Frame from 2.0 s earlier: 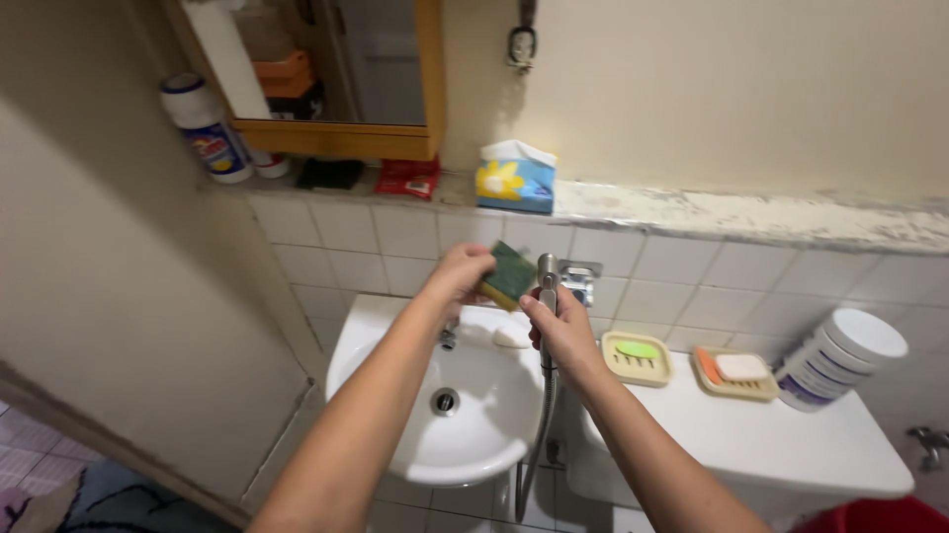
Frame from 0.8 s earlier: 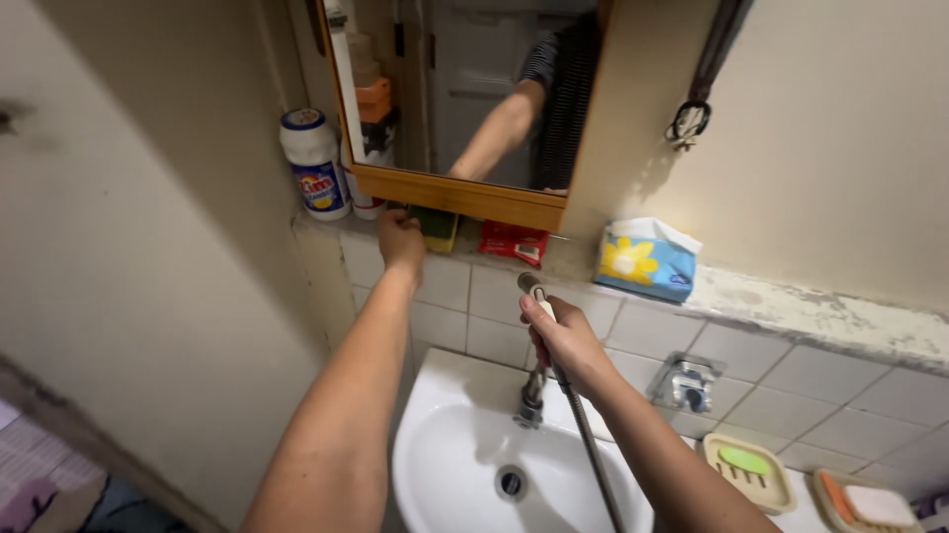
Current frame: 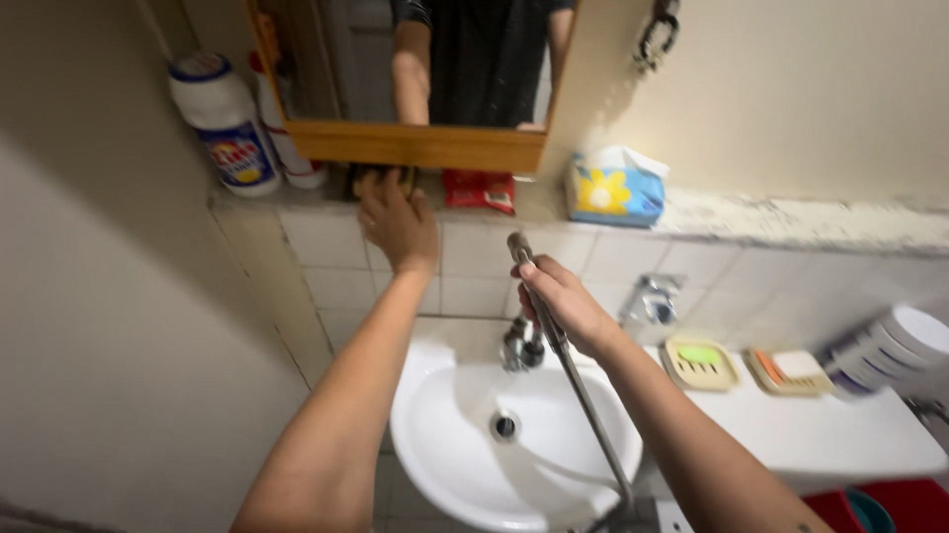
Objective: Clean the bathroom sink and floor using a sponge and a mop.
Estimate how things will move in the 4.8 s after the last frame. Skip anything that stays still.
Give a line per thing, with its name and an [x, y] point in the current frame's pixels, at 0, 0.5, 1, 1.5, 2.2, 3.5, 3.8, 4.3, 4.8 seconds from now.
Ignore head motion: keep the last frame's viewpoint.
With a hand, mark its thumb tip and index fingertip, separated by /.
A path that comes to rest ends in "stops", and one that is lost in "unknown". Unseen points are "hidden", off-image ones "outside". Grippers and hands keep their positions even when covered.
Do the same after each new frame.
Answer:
green and yellow sponge: [385, 182] [412, 202] hidden hidden hidden hidden hidden hidden hidden
metal bidet sprayer with hose: [534, 287] [704, 402] outside outside outside outside outside outside outside
left hand: [419, 194]/[400, 179] [701, 314]/[675, 326] [763, 486]/[771, 466] outside outside outside outside outside outside
right hand: [527, 266]/[514, 279] [709, 376]/[684, 375] outside outside outside outside outside outside outside

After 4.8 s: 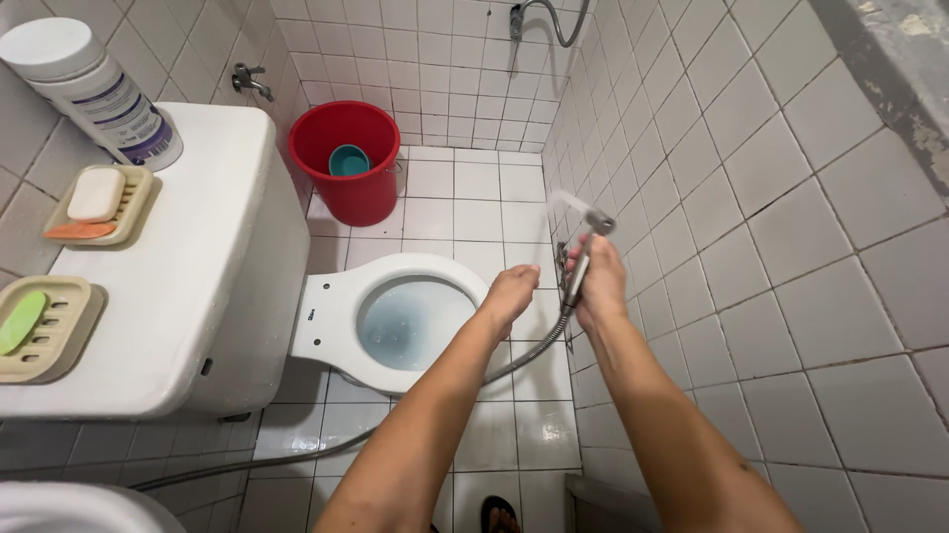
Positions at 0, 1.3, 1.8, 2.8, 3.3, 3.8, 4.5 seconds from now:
metal bidet sprayer with hose: [581, 262] [527, 129] [546, 187] [480, 251] [589, 256] [612, 299] [588, 381]
left hand: [536, 267]/[540, 278] [494, 252]/[499, 263] [507, 299]/[506, 310] [444, 303]/[448, 299] [510, 289]/[504, 281] [532, 269]/[531, 275] [521, 332]/[524, 337]
right hand: [602, 236]/[583, 239] [545, 97]/[521, 99] [565, 154]/[547, 160] [482, 221]/[470, 231] [602, 230]/[586, 236] [627, 271]/[610, 277] [598, 356]/[584, 364]

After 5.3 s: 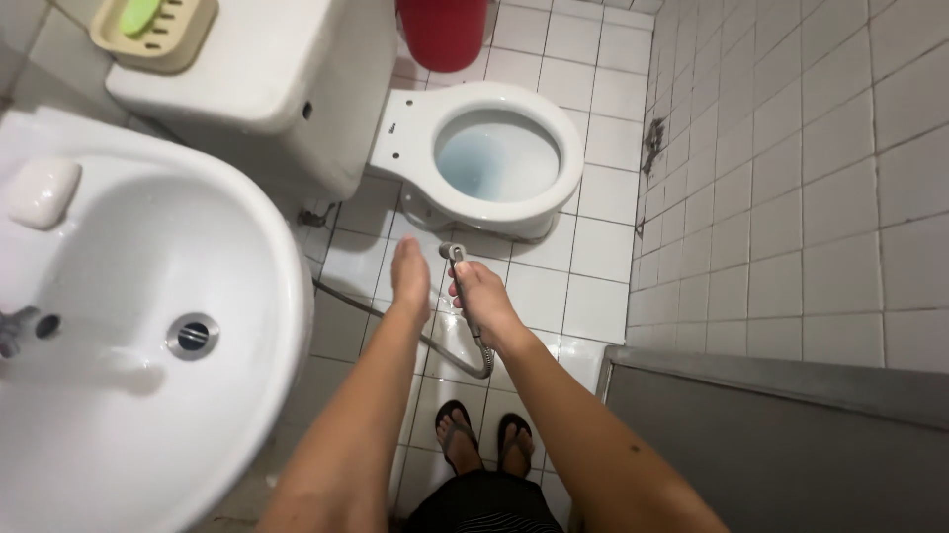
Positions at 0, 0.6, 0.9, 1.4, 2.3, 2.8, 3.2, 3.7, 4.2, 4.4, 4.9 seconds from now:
metal bidet sprayer with hose: [464, 290] [582, 299] [541, 286] [512, 287] [465, 294] [539, 303] [491, 324] [545, 221] [498, 228] [513, 246] [470, 228]
left hand: [409, 239]/[412, 238] [530, 248]/[531, 252] [493, 257]/[496, 260] [439, 265]/[441, 265] [406, 288]/[414, 288] [432, 285]/[438, 285] [440, 282]/[446, 284] [460, 245]/[466, 246] [452, 223]/[459, 220] [454, 222]/[465, 220] [471, 192]/[484, 185]
right hand: [464, 266]/[451, 277] [590, 281]/[575, 283] [547, 269]/[535, 272] [518, 272]/[505, 275] [470, 284]/[468, 284] [545, 287]/[535, 289] [497, 304]/[485, 311] [561, 197]/[543, 198] [510, 196]/[490, 203] [524, 211]/[505, 218] [483, 210]/[474, 213]

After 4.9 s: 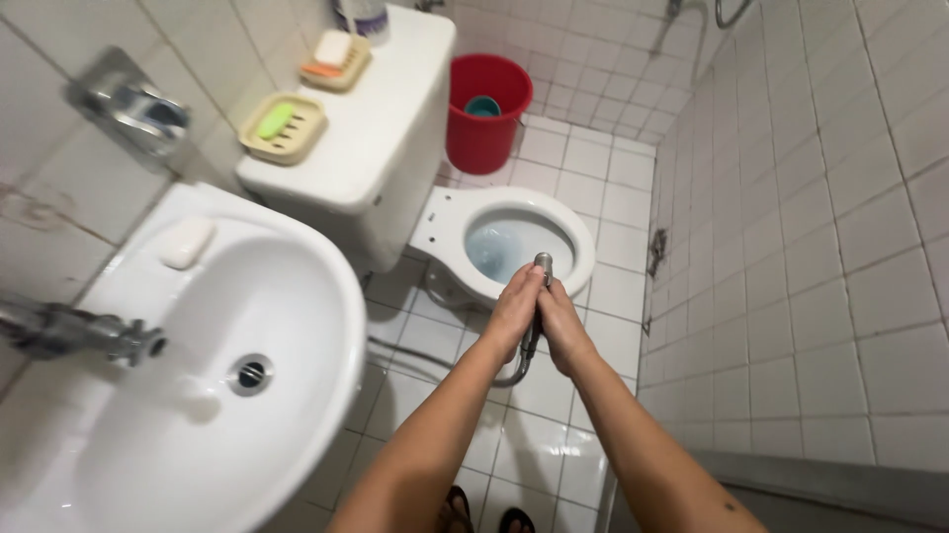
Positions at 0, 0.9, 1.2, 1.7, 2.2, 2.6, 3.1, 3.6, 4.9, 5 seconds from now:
metal bidet sprayer with hose: [540, 293] [206, 122] [117, 53] [95, 54] [113, 76] [104, 69] [107, 66] [107, 66] hidden hidden
left hand: [535, 268]/[540, 265] [258, 167]/[250, 143] [228, 165]/[207, 141] [227, 168]/[182, 142] [234, 169]/[178, 140] [245, 167]/[172, 140] [241, 153]/[236, 160] [400, 82]/[423, 120] outside/[842, 26] [916, 1]/[860, 38]
right hand: [539, 283]/[530, 285] [235, 139]/[228, 109] [134, 63]/[123, 38] [118, 64]/[108, 41] [146, 94]/[131, 70] [134, 93]/[134, 74] [221, 133]/[244, 97] [485, 65]/[485, 100] [945, 12]/[907, 46] outside/[934, 56]

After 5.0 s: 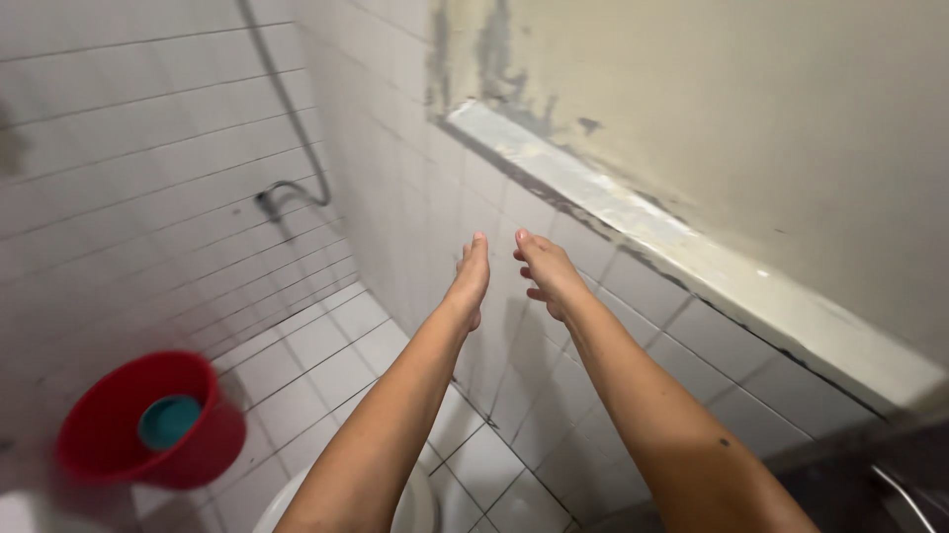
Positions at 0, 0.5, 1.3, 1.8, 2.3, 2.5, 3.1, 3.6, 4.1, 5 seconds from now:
left hand: [478, 235]/[468, 246] [537, 239]/[519, 248] [875, 510]/[834, 507] outside outside unknown
right hand: [522, 233]/[520, 241] [580, 256]/[575, 264] [896, 517]/[841, 517] outside unknown

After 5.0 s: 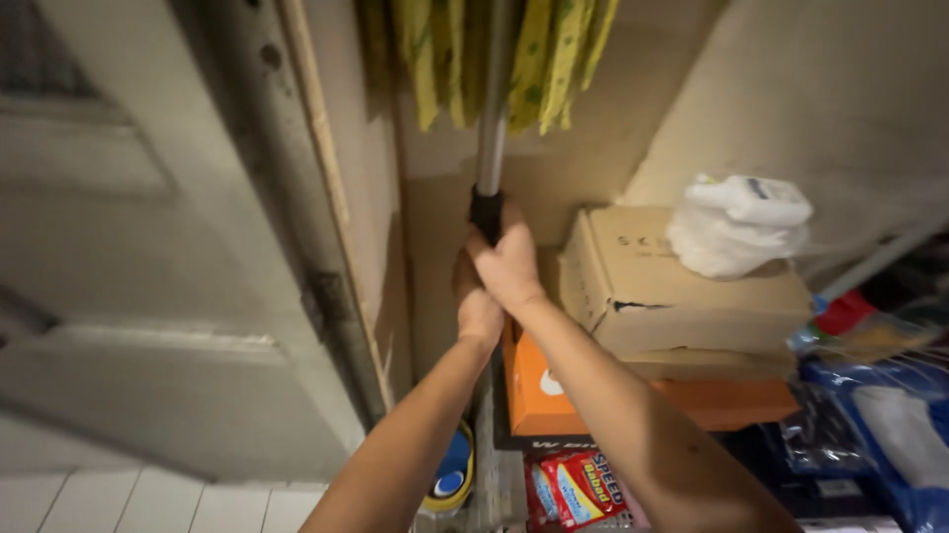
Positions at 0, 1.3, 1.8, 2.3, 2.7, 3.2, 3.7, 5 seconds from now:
yellow strip mop with metal handle: [486, 215] [445, 181] [435, 162] [414, 216] [394, 211] [347, 202] [342, 209] [137, 174]
left hand: [491, 257]/[482, 243] [459, 228]/[451, 228] [446, 190]/[425, 177] [440, 233]/[421, 220] [406, 232]/[376, 201] [402, 238]/[367, 208] [405, 249]/[361, 224] [257, 219]/[174, 181]
right hand: [470, 229]/[479, 201] [435, 192]/[455, 181] [416, 177]/[432, 150] [399, 236]/[408, 204] [381, 226]/[392, 173] [403, 246]/[380, 218] [399, 300]/[388, 267] [323, 297]/[305, 252]

